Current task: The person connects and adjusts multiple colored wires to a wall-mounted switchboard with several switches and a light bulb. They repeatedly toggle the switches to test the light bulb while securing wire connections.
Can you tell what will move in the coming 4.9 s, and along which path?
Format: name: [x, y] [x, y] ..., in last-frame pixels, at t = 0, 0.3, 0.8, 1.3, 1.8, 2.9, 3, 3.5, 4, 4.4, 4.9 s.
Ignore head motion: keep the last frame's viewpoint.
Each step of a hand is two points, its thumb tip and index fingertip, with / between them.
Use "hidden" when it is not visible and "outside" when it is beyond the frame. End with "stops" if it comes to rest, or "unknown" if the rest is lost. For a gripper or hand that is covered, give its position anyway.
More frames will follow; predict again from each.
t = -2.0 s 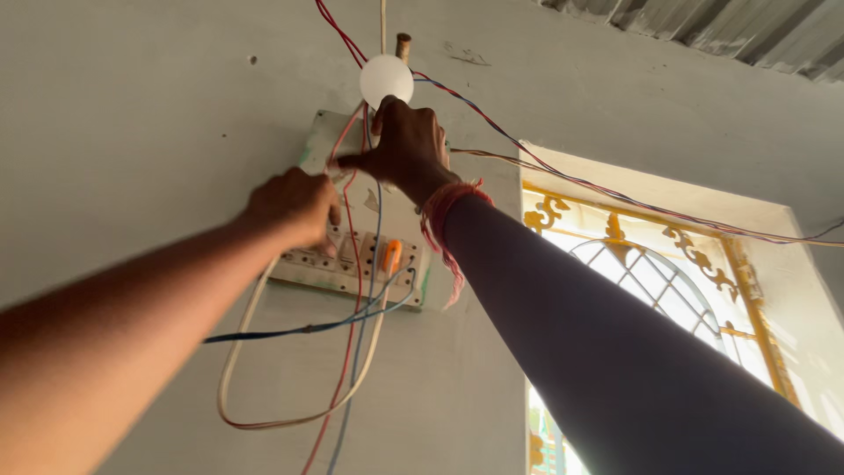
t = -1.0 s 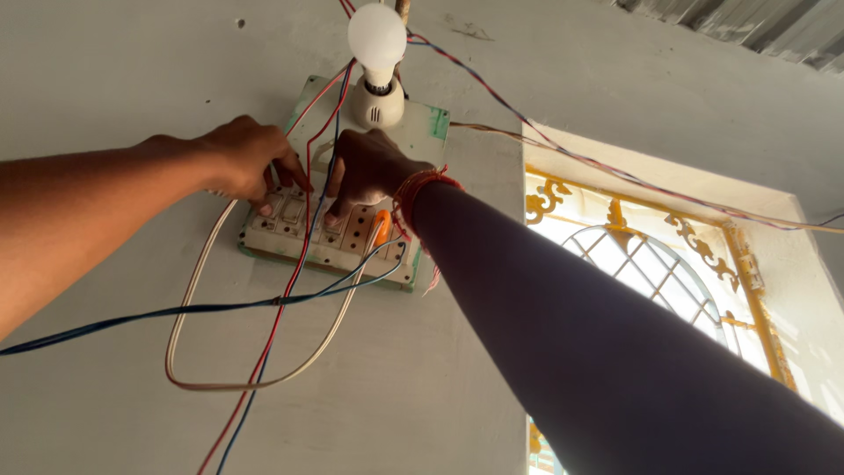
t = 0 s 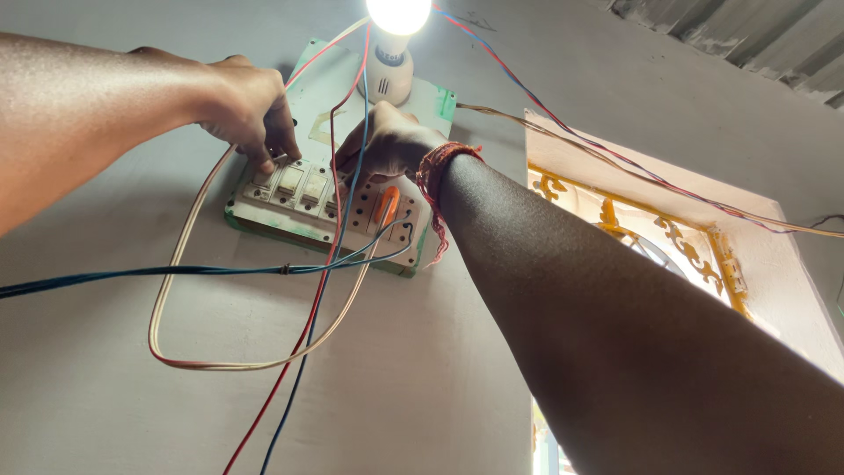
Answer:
left hand: [261, 173]/[292, 153] [277, 166]/[301, 152] [298, 179]/[299, 146] [298, 179]/[297, 151] [295, 171]/[290, 160] [296, 170]/[287, 158] [295, 172]/[288, 155] [289, 190]/[289, 160] [294, 172]/[293, 158] stops
right hand: [350, 183]/[336, 160] [339, 184]/[338, 162] [346, 192]/[339, 156] [355, 176]/[339, 158] [333, 178]/[333, 164] [332, 167]/[333, 157] [335, 177]/[336, 159] [339, 182]/[339, 163] [336, 174]/[338, 158] stops

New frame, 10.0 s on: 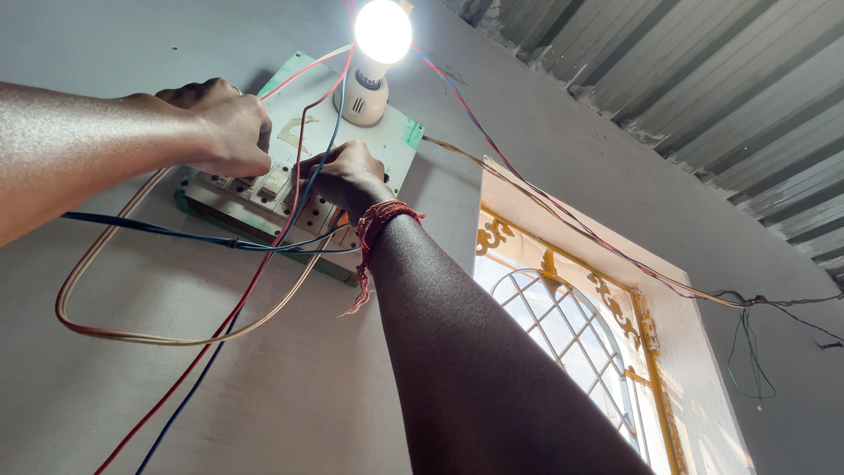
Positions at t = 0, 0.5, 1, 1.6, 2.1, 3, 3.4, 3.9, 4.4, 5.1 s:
left hand: [248, 165]/[252, 163] [249, 166]/[251, 162] [246, 167]/[254, 165] [252, 167]/[257, 165] [248, 165]/[252, 161] [249, 169]/[253, 163] [248, 168]/[253, 161] [256, 170]/[260, 163] [253, 178]/[266, 168] [256, 182]/[265, 165]
right hand: [295, 182]/[299, 171] [298, 181]/[300, 169] [297, 183]/[300, 170] [300, 181]/[304, 171] [295, 181]/[300, 168] [292, 195]/[300, 172] [293, 195]/[302, 171] [297, 195]/[304, 173] [303, 203]/[312, 179] [303, 206]/[312, 180]

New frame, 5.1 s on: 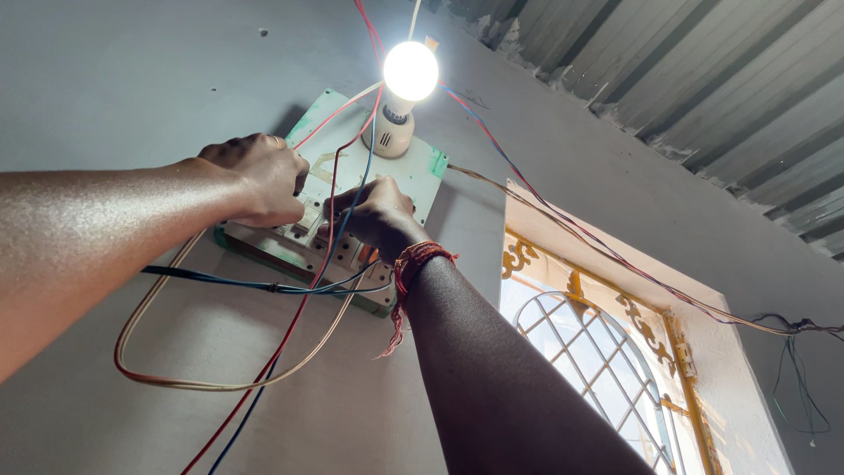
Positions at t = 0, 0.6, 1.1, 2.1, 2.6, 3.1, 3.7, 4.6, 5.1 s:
left hand: [278, 213]/[286, 195] [271, 205]/[285, 195] [283, 196]/[290, 188] [268, 186]/[295, 182] [303, 211]/[296, 191] [280, 212]/[298, 190] [263, 206]/[298, 184] [287, 190]/[294, 182] [292, 188]/[296, 179]
right hand: [322, 233]/[330, 207] [327, 221]/[329, 206] [307, 212]/[330, 204] [331, 210]/[359, 200] [318, 218]/[338, 213] [317, 219]/[334, 213] [317, 219]/[334, 206] [317, 215]/[334, 204] [316, 210]/[336, 200]

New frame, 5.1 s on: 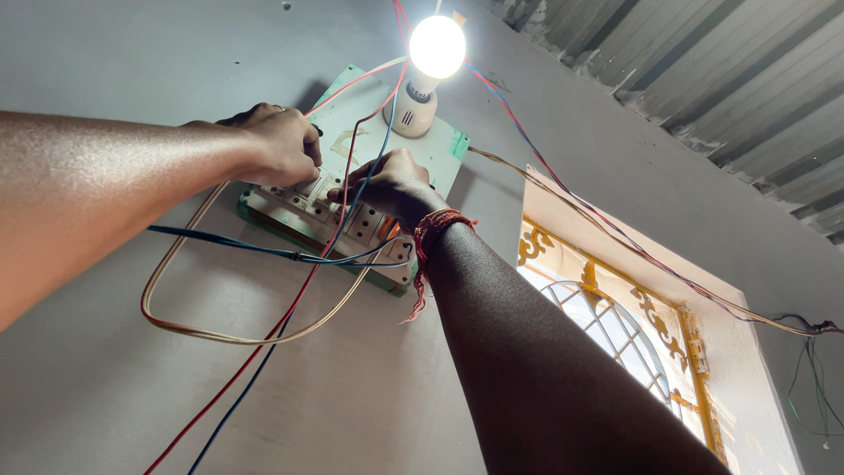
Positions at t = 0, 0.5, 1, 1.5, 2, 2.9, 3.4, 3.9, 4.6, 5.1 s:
white rocker light switch: [346, 201] [356, 200] [363, 195] [360, 196] [365, 149] [383, 159] hidden hidden hidden hidden
left hand: [308, 174]/[312, 165] [315, 170]/[320, 169] [309, 165]/[317, 165] [319, 169]/[317, 158] [327, 129]/[327, 122] [333, 147]/[336, 138] [318, 155]/[329, 147] [327, 165]/[331, 151] [328, 181]/[319, 147] [329, 177]/[323, 144]
right hand: [331, 198]/[352, 188] [339, 192]/[360, 187] [341, 184]/[364, 188] [351, 174]/[364, 181] [352, 146]/[365, 136] [361, 160]/[375, 150] [337, 165]/[356, 136] [348, 166]/[355, 153] [332, 161]/[339, 144] [334, 169]/[344, 152]

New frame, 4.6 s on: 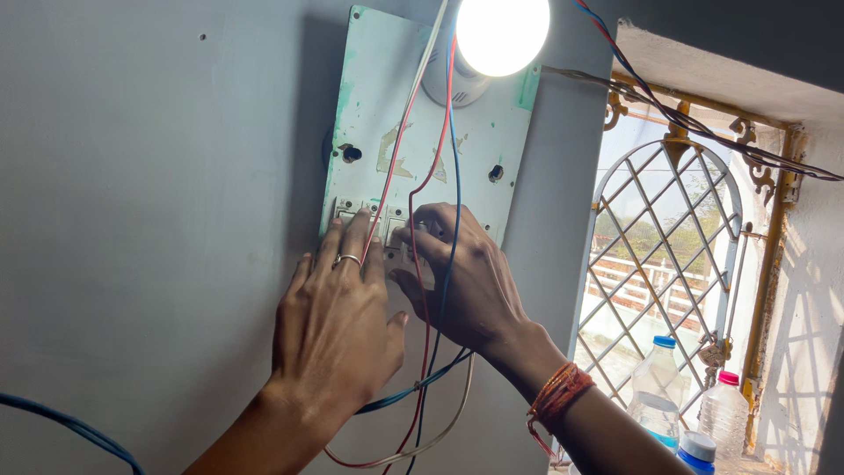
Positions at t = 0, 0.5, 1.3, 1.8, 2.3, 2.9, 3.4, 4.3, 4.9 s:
left hand: [405, 315]/[370, 227] [405, 309]/[375, 225] [407, 311]/[369, 226] [404, 323]/[365, 227] [410, 328]/[360, 234] [372, 317]/[360, 247] [394, 310]/[370, 215] [388, 330]/[346, 225] [379, 327]/[337, 225]
right hand: [400, 276]/[398, 238] [403, 279]/[405, 235] [403, 280]/[398, 232] [394, 284]/[395, 233] [395, 276]/[399, 243] [405, 274]/[406, 242] [411, 250]/[413, 231] [379, 256]/[376, 221] [355, 241]/[348, 209]

